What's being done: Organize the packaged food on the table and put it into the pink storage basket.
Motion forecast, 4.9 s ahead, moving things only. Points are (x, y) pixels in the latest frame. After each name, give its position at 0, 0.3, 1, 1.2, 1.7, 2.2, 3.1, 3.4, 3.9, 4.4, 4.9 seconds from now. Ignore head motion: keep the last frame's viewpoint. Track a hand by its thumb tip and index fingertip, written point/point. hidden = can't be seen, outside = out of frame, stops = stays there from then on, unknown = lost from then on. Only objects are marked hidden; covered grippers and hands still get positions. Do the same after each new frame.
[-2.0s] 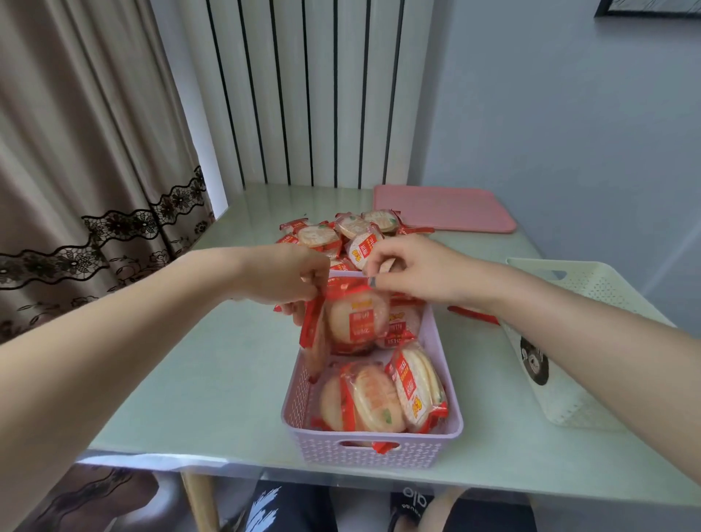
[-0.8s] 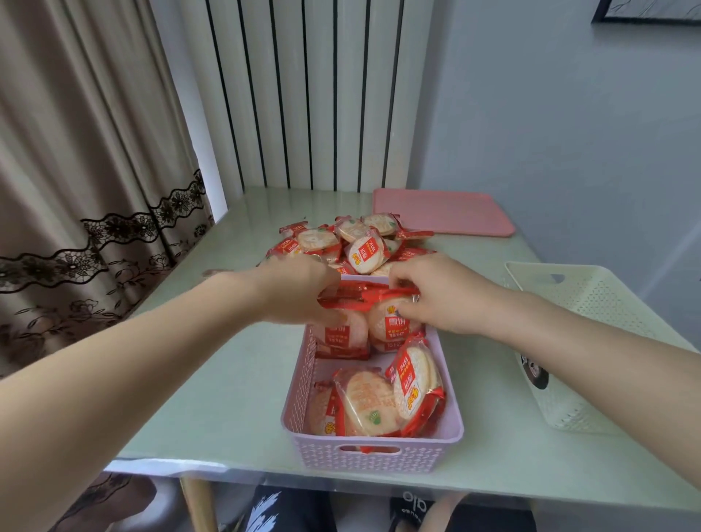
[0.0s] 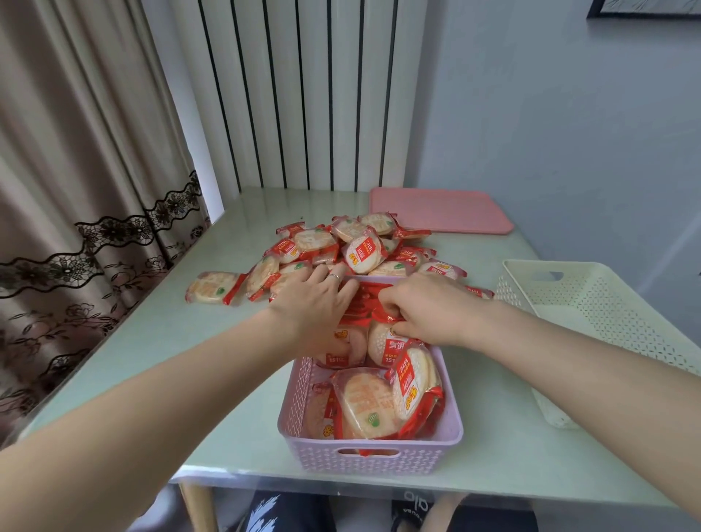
red-edged rice cracker packet: (414, 383) (414, 383) (419, 394) (415, 358) (408, 298) (409, 277) (392, 324) (391, 349) (388, 355) stops
red-edged rice cracker packet: (367, 404) (367, 404) (368, 410) (365, 401) (343, 324) (340, 301) (343, 331) (344, 331) (347, 342) (346, 358) (344, 357)
left hand: (353, 344)/(354, 274) (343, 352)/(356, 271) (377, 407)/(356, 383) (364, 389)/(365, 361) (341, 307)/(340, 301) (328, 310)/(333, 289) (353, 374)/(334, 329) (340, 323)/(329, 303) (340, 335)/(349, 309) (346, 365)/(348, 294) (353, 358)/(352, 280)
right hand: (393, 323)/(399, 315) (382, 310)/(387, 309) (402, 388)/(397, 367) (405, 354)/(407, 341) (411, 301)/(384, 268) (416, 278)/(394, 260) (407, 304)/(406, 295) (405, 328)/(417, 325) (385, 345)/(384, 309) (378, 355)/(380, 301) (376, 349)/(373, 283)

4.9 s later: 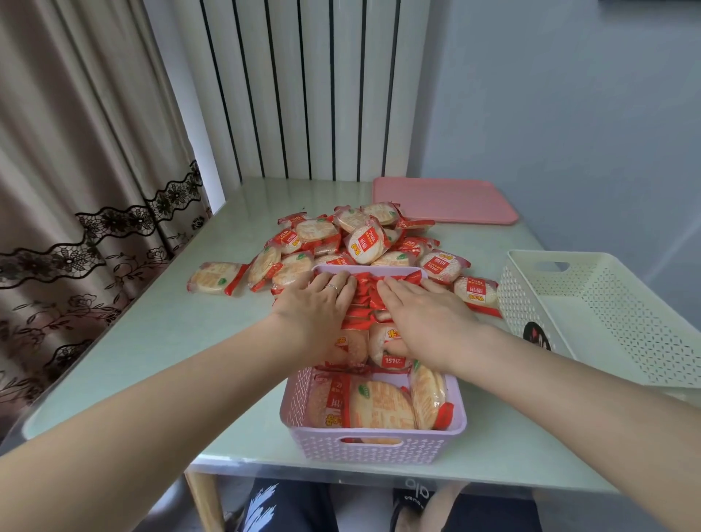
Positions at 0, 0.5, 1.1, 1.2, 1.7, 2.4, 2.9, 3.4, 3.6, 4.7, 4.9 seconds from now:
red-edged rice cracker packet: (429, 397) (429, 397) (429, 397) (436, 419) (443, 407) (429, 402) (397, 368) (405, 347) (397, 353) hidden hidden
red-edged rice cracker packet: (378, 405) (378, 405) (384, 412) (381, 409) (385, 374) (361, 336) (352, 348) (346, 349) (346, 354) (343, 343) (343, 343)
red-edged rice cracker packet: (325, 401) (325, 401) (325, 401) (325, 401) (325, 401) (325, 401) (325, 401) (325, 401) (325, 401) (325, 401) (347, 421)
left hand: (356, 349)/(355, 270) (367, 365)/(360, 340) (341, 403)/(380, 380) (335, 400)/(385, 383) (368, 356)/(375, 347) (357, 308)/(355, 301) (347, 318)/(366, 319) (340, 339)/(343, 306) (339, 346)/(351, 315) (332, 390)/(357, 378) (325, 395)/(357, 385)
right hand: (379, 340)/(376, 273) (409, 362)/(411, 368) (408, 376)/(405, 385) (419, 391)/(408, 391) (437, 377)/(409, 372) (423, 390)/(410, 387) (398, 325)/(408, 332) (406, 344)/(399, 320) (390, 336)/(400, 320) (389, 370)/(372, 380) (392, 374)/(366, 374)

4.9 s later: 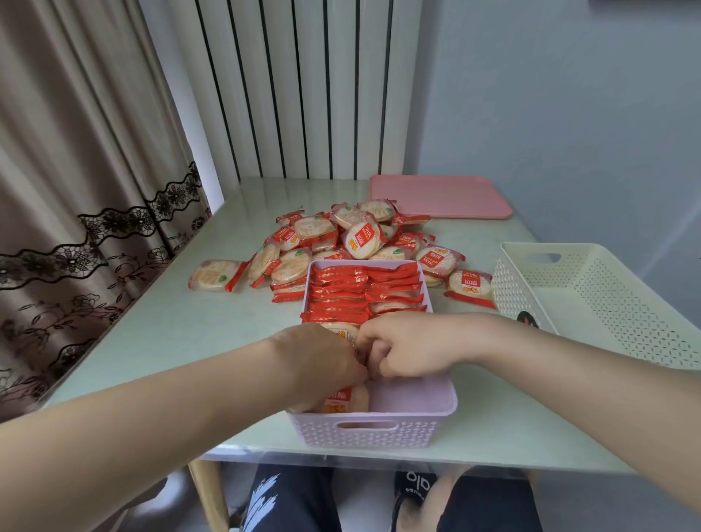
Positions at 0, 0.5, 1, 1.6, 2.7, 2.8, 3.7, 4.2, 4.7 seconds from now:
red-edged rice cracker packet: (342, 397) (350, 393) (332, 345) (329, 358) (337, 365) stops
red-edged rice cracker packet: hidden hidden (379, 354) (381, 354) (374, 357) (380, 348) (397, 347) stops
red-edged rice cracker packet: (471, 286) (471, 286) (471, 286) (471, 286) (471, 286) (471, 286) (457, 278) (456, 291) (438, 249)
red-edged rice cracker packet: (438, 260) (438, 260) (438, 260) (438, 260) (438, 260) (438, 260) (438, 260) (438, 260) (424, 248)
left hand: (324, 384)/(355, 374) (337, 398)/(333, 397) (356, 325)/(352, 337) (349, 357)/(351, 297) (348, 377)/(337, 296) (345, 371)/(339, 287) (299, 240)/(288, 254) (263, 248)/(230, 240) (230, 278)/(179, 265)
right hand: (388, 362)/(363, 363) (386, 360)/(359, 361) (370, 308)/(374, 342) (392, 352)/(368, 313) (342, 361)/(360, 314) (355, 357)/(365, 308) (447, 289)/(458, 273) (434, 292)/(450, 278) (429, 256)/(436, 250)

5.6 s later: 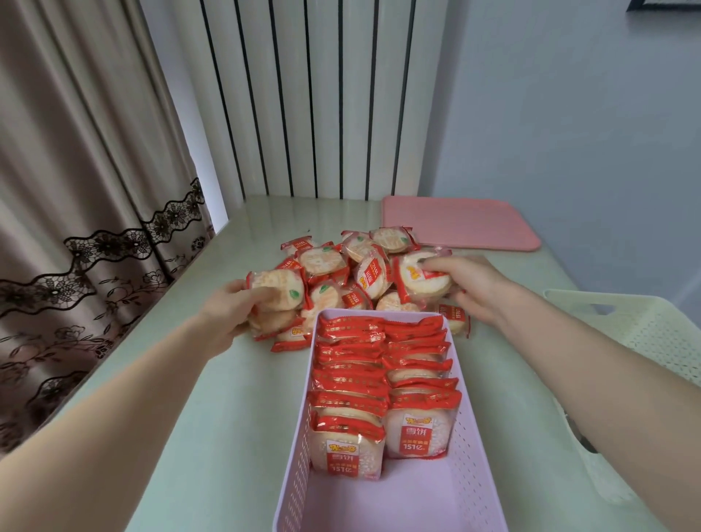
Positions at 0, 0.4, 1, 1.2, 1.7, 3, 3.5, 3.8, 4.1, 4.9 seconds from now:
red-edged rice cracker packet: (423, 275) (404, 297) (410, 249) (388, 255) (418, 243) outside outside stops
red-edged rice cracker packet: (277, 290) (301, 269) (341, 288) (345, 292) (332, 252) outside (367, 528) stops
red-edged rice cracker packet: (426, 294) (421, 285) (413, 271) (391, 276) (417, 265) (442, 501) outside stops
red-edged rice cracker packet: (399, 304) (407, 299) (420, 291) (427, 295) stops
red-edged rice cracker packet: hidden hidden hidden hidden hidden hidden (422, 426) (415, 430) (440, 417) (428, 399)
red-edged rice cracker packet: (271, 319) (299, 298) (325, 306) (331, 307) (330, 276) hidden hidden hidden (347, 518) (347, 518)
left hand: (279, 293)/(268, 293) (293, 271)/(305, 273) (337, 286)/(337, 292) (347, 288)/(348, 293) (329, 255)/(334, 253) (394, 519)/(359, 499) (413, 467)/(404, 466) (384, 480)/(394, 500) (405, 424)/(394, 395) (390, 361)/(411, 361)
right hand: (418, 275)/(421, 271) (398, 296)/(412, 290) (407, 242)/(405, 242) (387, 246)/(385, 247) (416, 233)/(414, 235) (430, 483)/(406, 428) (432, 430)/(411, 423) (424, 438)/(405, 411) (449, 379)/(430, 368) (441, 410)/(414, 330)

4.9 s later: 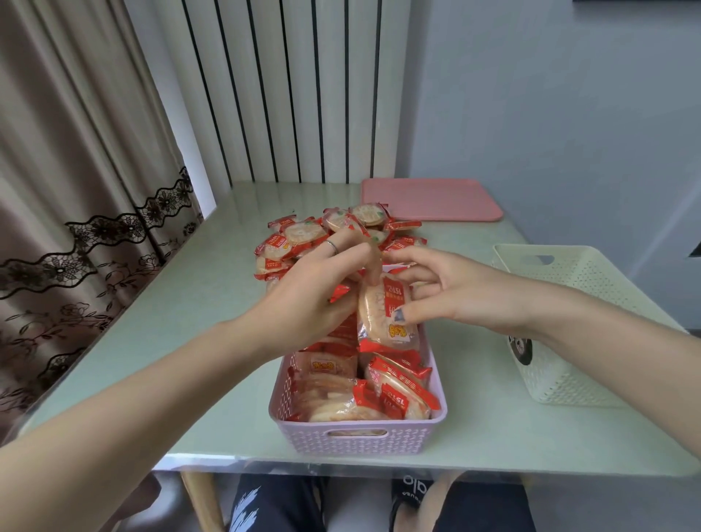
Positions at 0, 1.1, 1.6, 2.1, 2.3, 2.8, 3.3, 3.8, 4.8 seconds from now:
red-edged rice cracker packet: (406, 374) (406, 374) (406, 374) (406, 374) (406, 374) (389, 379) (393, 378) (402, 369) (399, 354)
red-edged rice cracker packet: (387, 314) (407, 307) (392, 321) (389, 344) (391, 348) hidden hidden hidden hidden
left hand: (356, 287)/(371, 282) (376, 319)/(363, 307) (381, 358)/(369, 379) (355, 357)/(361, 347) (365, 363)/(363, 347) (370, 350)/(370, 333) (362, 354)/(372, 337) (378, 363)/(384, 347) (368, 355)/(357, 327)
right hand: (396, 320)/(377, 265) (405, 300)/(382, 259) (393, 316)/(386, 293) (392, 345)/(376, 330) (397, 337)/(375, 328) (397, 368)/(389, 382) (406, 365)/(374, 380) (402, 354)/(387, 361) (400, 345)/(408, 334)

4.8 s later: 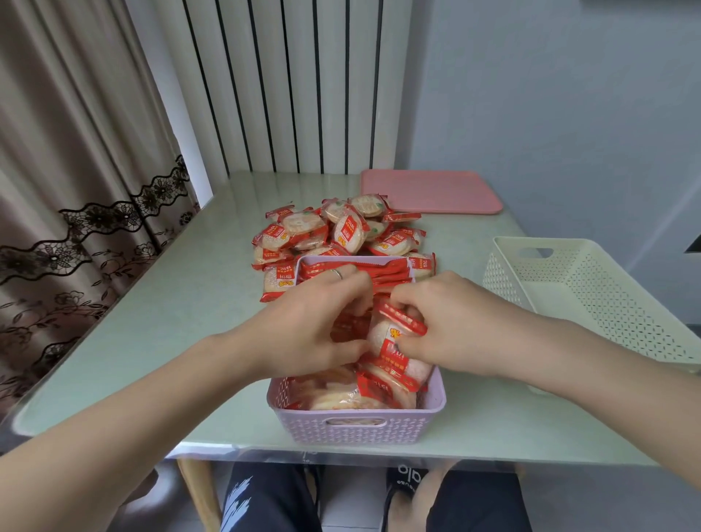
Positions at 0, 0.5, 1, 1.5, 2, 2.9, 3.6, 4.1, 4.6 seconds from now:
red-edged rice cracker packet: (389, 386) (395, 385) (367, 334) (394, 277) (381, 363) hidden (391, 384) stops
red-edged rice cracker packet: (343, 397) (343, 397) (343, 397) (343, 397) (343, 397) (341, 397) (371, 315) stops
red-edged rice cracker packet: (399, 344) (398, 349) (396, 380) (390, 369) hidden hidden hidden hidden hidden
left hand: (368, 346)/(356, 317) (378, 380)/(384, 365) (359, 311)/(346, 305) (364, 316)/(361, 312) (362, 381)/(369, 353) (348, 369)/(348, 368) (355, 334)/(351, 306) (348, 289)/(370, 277) (350, 308)/(386, 277)
right hand: (399, 336)/(407, 324) (387, 358)/(379, 344) (408, 353)/(382, 338) (412, 284)/(419, 252) (380, 353)/(379, 337) (361, 385)/(354, 374) (407, 297)/(406, 300) (390, 328)/(399, 310) (397, 328)/(396, 292)

